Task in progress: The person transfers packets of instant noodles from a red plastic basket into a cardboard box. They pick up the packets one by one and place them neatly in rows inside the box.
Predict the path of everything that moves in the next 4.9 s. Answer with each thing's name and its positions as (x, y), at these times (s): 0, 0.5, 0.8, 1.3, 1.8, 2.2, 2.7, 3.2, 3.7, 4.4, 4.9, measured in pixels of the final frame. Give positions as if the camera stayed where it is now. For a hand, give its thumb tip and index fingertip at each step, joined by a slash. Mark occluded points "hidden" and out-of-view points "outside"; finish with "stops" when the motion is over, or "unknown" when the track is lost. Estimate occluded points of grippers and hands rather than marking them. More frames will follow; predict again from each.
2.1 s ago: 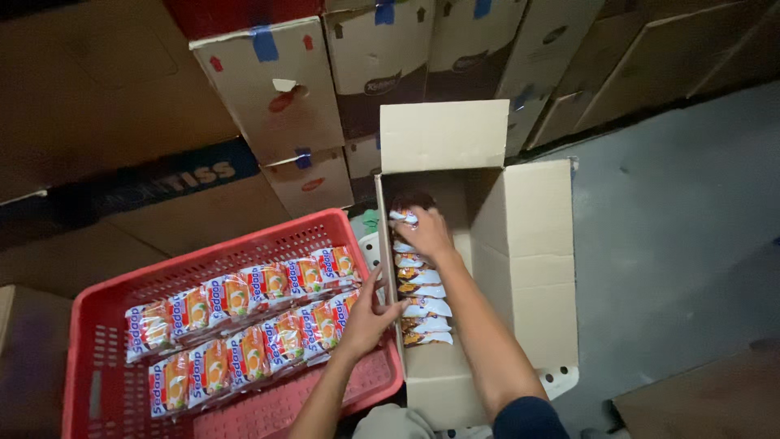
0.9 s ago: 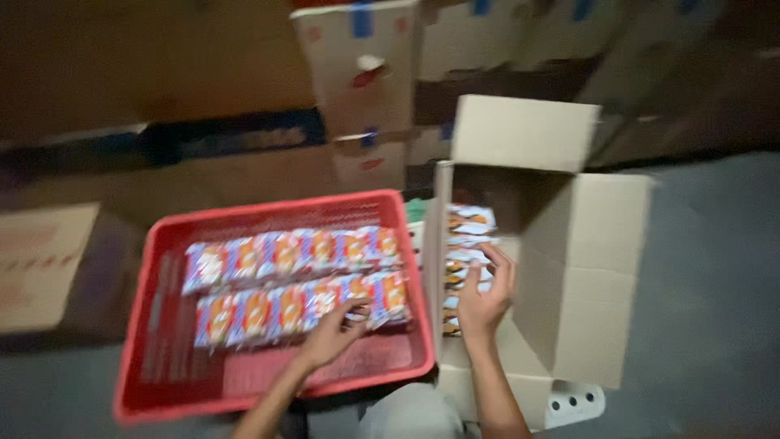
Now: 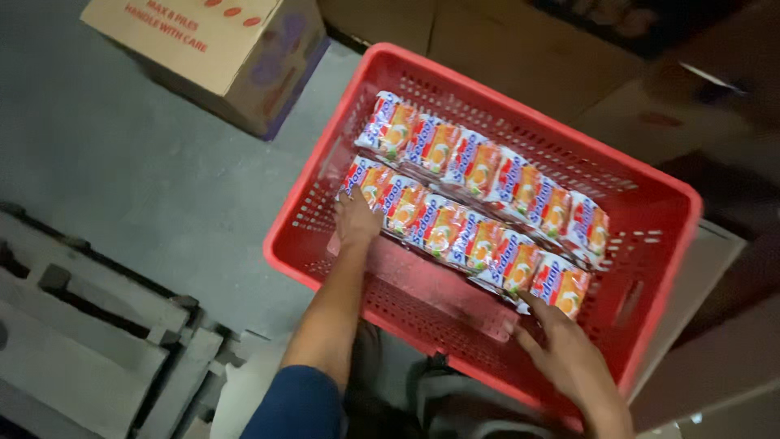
Sedaap instant noodle packet: (364, 180) (364, 180) (366, 181) (370, 177) (419, 192) (658, 321) outside outside outside outside outside
left hand: (379, 210)/(354, 188) (382, 190)/(343, 184) (383, 195)/(345, 188) (371, 188)/(347, 189) (420, 193)/(390, 196) (623, 320)/(581, 257) outside outside (681, 425)/(738, 437) (700, 437)/outside outside
right hand: (514, 328)/(520, 292) (497, 330)/(503, 294) (499, 332)/(503, 292) (507, 329)/(506, 290) (521, 318)/(531, 287) (653, 380)/(698, 338) outside outside outside outside outside

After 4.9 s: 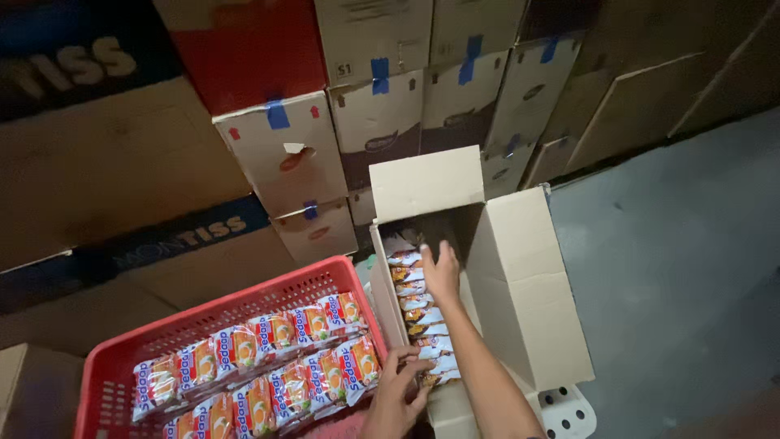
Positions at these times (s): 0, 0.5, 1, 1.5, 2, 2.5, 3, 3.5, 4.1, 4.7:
Sedaap instant noodle packet: (212, 418) (212, 418) (212, 418) (212, 418) (216, 420) (212, 405) (299, 398) (430, 391) (525, 427) outside
left hand: (425, 384)/(434, 366) (386, 401)/(389, 384) outside/(263, 432) (230, 429)/outside (244, 423)/(198, 436) (230, 415)/(222, 421) (294, 433)/(292, 382) (420, 423)/(420, 365) (424, 357)/(396, 310) (425, 350)/(410, 301)
right hand: (425, 246)/(442, 239) (426, 283)/(431, 262) (370, 325)/(373, 304) (311, 389)/(309, 370) (320, 398)/(318, 378) (322, 395)/(323, 381) (314, 433)/(317, 364) (438, 371)/(434, 356) (492, 384)/(512, 371) (506, 428)/(523, 403)

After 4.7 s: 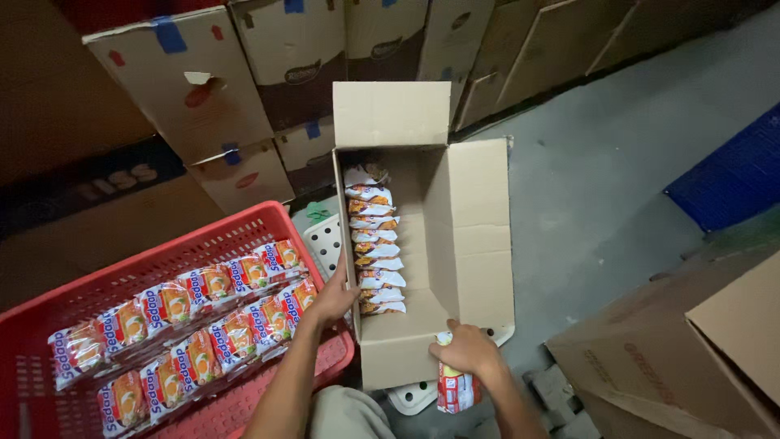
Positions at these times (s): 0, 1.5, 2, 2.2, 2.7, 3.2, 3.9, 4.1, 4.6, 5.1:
Sedaap instant noodle packet: (458, 380) (420, 199) (395, 170) (392, 169) (390, 171) (394, 169) (399, 169) (398, 168) (393, 166) (389, 172)
open cardboard box: (400, 241) (410, 252) (414, 250) (416, 241) stops
left hand: (359, 286)/(343, 242) (358, 294)/(349, 252) (361, 292)/(350, 253) (361, 292)/(351, 253) (368, 295)/(358, 256) (389, 204)/(398, 175) (380, 166)/(381, 166) (380, 162)/(378, 164) (381, 165)/(377, 167) (372, 199)/(346, 162)
right hand: (435, 345)/(451, 323) (405, 194)/(434, 191) (378, 164)/(407, 167) (375, 167)/(405, 169) (363, 173)/(414, 157) (391, 178)/(410, 171) (390, 191)/(397, 187) (391, 187)/(397, 180) (401, 191)/(403, 194) (394, 170)/(403, 178)

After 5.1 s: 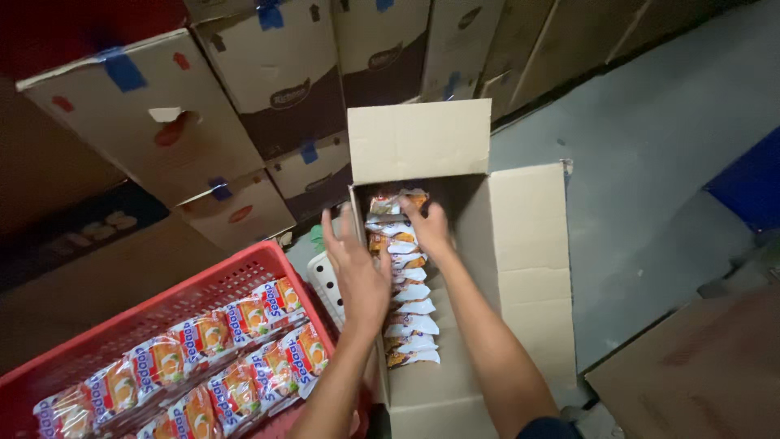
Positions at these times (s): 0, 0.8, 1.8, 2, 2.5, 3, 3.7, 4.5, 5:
Sedaap instant noodle packet: (397, 202) (395, 193) (396, 202) (400, 199) (446, 217) (435, 211) (460, 313) (451, 332) (456, 344)
left hand: (379, 250)/(344, 208) (370, 266)/(357, 226) (365, 268)/(352, 226) (369, 266)/(356, 223) (370, 265)/(358, 221) (370, 267)/(356, 225) (369, 263)/(355, 223) (386, 341)/(366, 295) (389, 344)/(369, 307)
right hand: (403, 203)/(414, 208) (402, 197)/(407, 207) (402, 202)/(413, 206) (391, 204)/(415, 199) (463, 215)/(485, 217) (455, 209)/(462, 201) (478, 320)/(483, 319) (448, 350)/(449, 311) (468, 347)/(457, 355)

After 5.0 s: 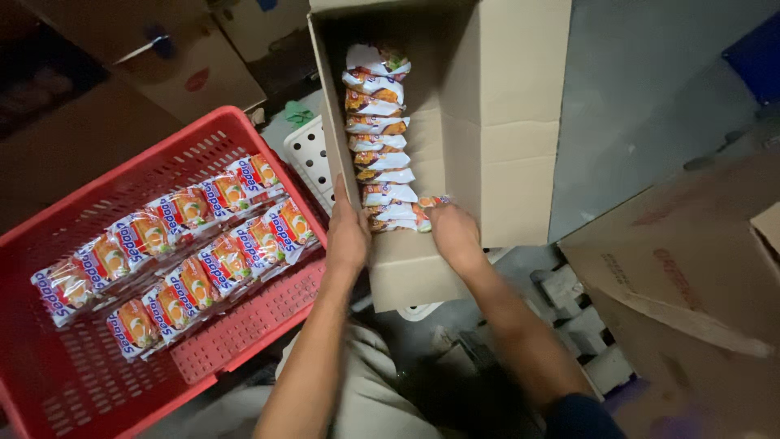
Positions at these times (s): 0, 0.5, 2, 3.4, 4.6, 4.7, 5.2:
Sedaap instant noodle packet: (224, 263) (224, 263) (224, 263) (224, 263) (224, 263) (165, 295) (121, 316)
left hand: (362, 211)/(340, 176) (361, 212)/(340, 175) (362, 214)/(344, 177) (342, 245)/(331, 213) (213, 283)/(167, 303) (210, 287)/(173, 301) (177, 331)/(147, 286)
right hand: (443, 217)/(432, 225) (428, 217)/(418, 206) (379, 73)/(389, 85) (426, 225)/(414, 208) (268, 263)/(256, 243) (270, 263)/(258, 244) (199, 270)/(204, 251)

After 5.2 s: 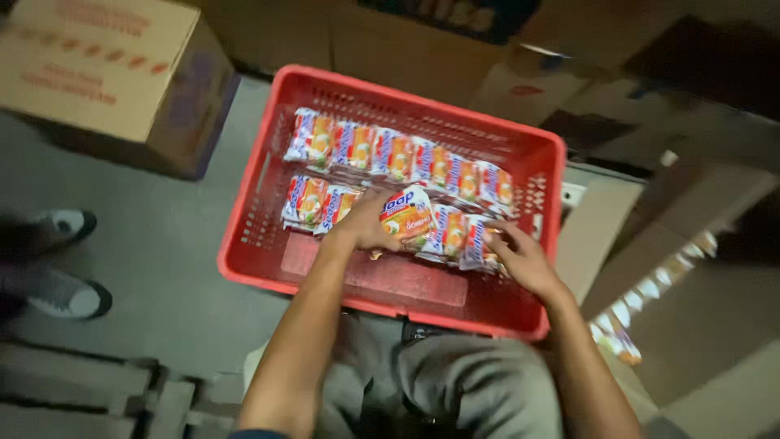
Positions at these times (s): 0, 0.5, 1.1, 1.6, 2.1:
Sedaap instant noodle packet: (406, 213) (542, 317) (630, 326) (616, 321) (606, 310)
left hand: (399, 251)/(395, 195) (520, 355)/(568, 285) (608, 372)/(619, 333) (613, 363)/(615, 329) (618, 361)/(621, 329)
right hand: (488, 236)/(485, 221) (592, 351)/(596, 310) (665, 347)/(677, 343) (635, 334)/(644, 332) (626, 320)/(625, 318)

